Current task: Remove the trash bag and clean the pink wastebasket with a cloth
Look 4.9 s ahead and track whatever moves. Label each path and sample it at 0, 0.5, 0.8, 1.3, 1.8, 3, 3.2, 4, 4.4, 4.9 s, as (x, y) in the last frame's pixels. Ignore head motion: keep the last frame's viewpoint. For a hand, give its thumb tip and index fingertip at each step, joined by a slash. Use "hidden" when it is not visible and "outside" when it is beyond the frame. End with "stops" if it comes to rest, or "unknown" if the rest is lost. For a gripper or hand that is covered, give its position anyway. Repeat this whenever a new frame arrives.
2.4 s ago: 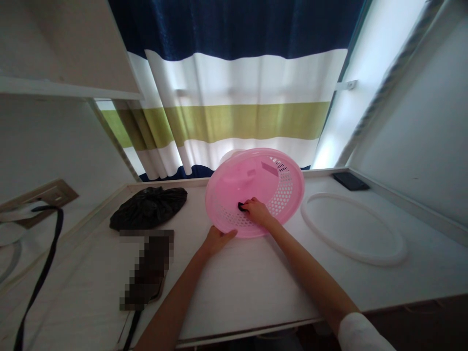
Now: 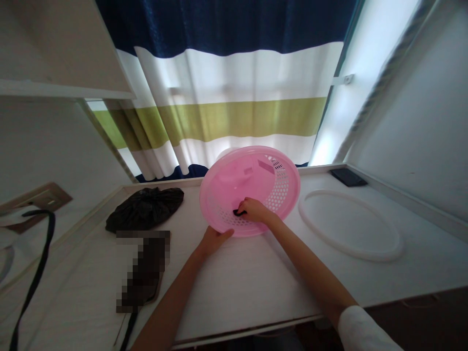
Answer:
small black cloth: (238, 213) (239, 205) (235, 203) (232, 216) (239, 224) (227, 220) (227, 223) (235, 209) (239, 204) (236, 200)
right hand: (242, 215)/(238, 215) (245, 208)/(237, 205) (240, 206)/(232, 202) (237, 219)/(227, 218) (243, 225)/(234, 227) (233, 229)/(226, 224) (235, 230)/(228, 226) unknown

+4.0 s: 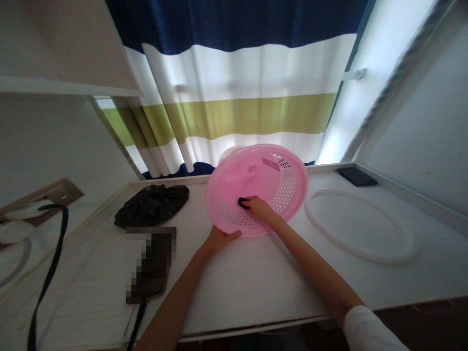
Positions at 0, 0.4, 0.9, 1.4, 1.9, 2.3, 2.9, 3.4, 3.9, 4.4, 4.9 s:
small black cloth: (241, 207) (244, 202) (242, 198) (248, 200) (249, 192) (247, 202) (263, 204) (244, 205) (242, 229) (237, 203) (231, 221)
left hand: (240, 234)/(237, 215) (240, 233)/(238, 216) (240, 233)/(237, 215) (239, 232)/(238, 217) (240, 232)/(237, 216) (237, 230)/(236, 218) (233, 227)/(234, 221) (236, 226)/(226, 213) (232, 224)/(223, 221) (221, 218)/(214, 215) (215, 215)/(209, 209)

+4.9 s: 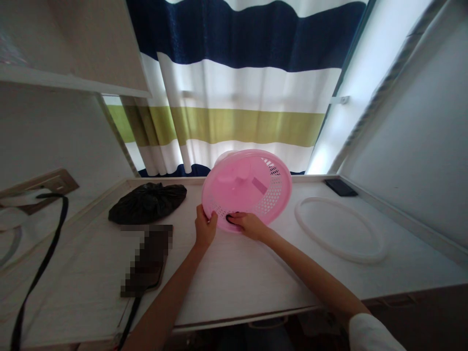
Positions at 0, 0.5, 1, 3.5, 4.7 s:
small black cloth: (230, 218) (238, 215) (234, 223) (243, 224) (247, 219)
left hand: (216, 212)/(210, 207) (213, 211)/(207, 207) (217, 212)/(209, 203) (232, 224)/(229, 215) (229, 221)/(228, 215)
right hand: (241, 223)/(228, 217) (245, 231)/(232, 222) (239, 232)/(230, 224) (245, 223)/(238, 226) (250, 219)/(240, 220)

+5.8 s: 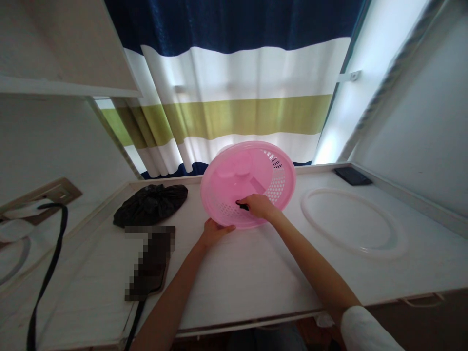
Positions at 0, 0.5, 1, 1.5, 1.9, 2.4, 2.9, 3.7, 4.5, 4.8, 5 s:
small black cloth: (242, 205) (239, 198) (242, 199) (242, 208) (247, 222) (255, 213) (243, 205) (258, 220) (252, 206) (257, 214) (258, 218)
right hand: (247, 206)/(237, 203) (250, 200)/(236, 197) (253, 202)/(240, 199) (247, 209)/(239, 207) (251, 221)/(243, 222) (258, 213)/(253, 211) (249, 206)/(244, 207) (260, 219)/(256, 217) (258, 203)/(256, 204) (259, 211)/(258, 209) (259, 215)/(259, 213)

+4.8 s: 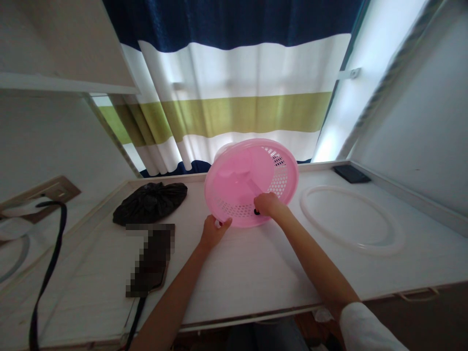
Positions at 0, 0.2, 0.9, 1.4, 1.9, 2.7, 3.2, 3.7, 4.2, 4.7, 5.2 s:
small black cloth: (257, 212) (257, 215) (250, 196) (248, 203) (247, 207) (247, 216) (250, 204) (246, 206) (259, 222) (254, 196) (254, 208)
left hand: (230, 221)/(227, 219) (230, 221)/(226, 219) (220, 214)/(210, 209) (242, 238)/(233, 212) unknown
right hand: (259, 208)/(258, 206) (259, 212)/(258, 210) (259, 198)/(251, 196) (253, 203)/(246, 203) (253, 208)/(246, 206) (249, 217)/(248, 216) (257, 204)/(250, 203) (251, 207)/(246, 207) (260, 221)/(257, 222) (262, 196)/(255, 196) (257, 206)/(253, 206)

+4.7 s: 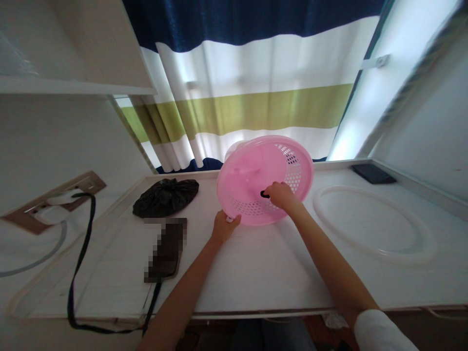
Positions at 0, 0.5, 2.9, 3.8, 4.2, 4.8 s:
pink plastic wastebasket: (265, 179) (265, 179) (254, 180) (265, 178) stops
small black cloth: (264, 194) (264, 206) (254, 223) (248, 201) (257, 217) (250, 199)
right hand: (272, 194)/(266, 194) (267, 204)/(264, 204) (260, 222)/(249, 226) (254, 205)/(247, 202) (262, 218)/(251, 221) (256, 201)/(249, 200)

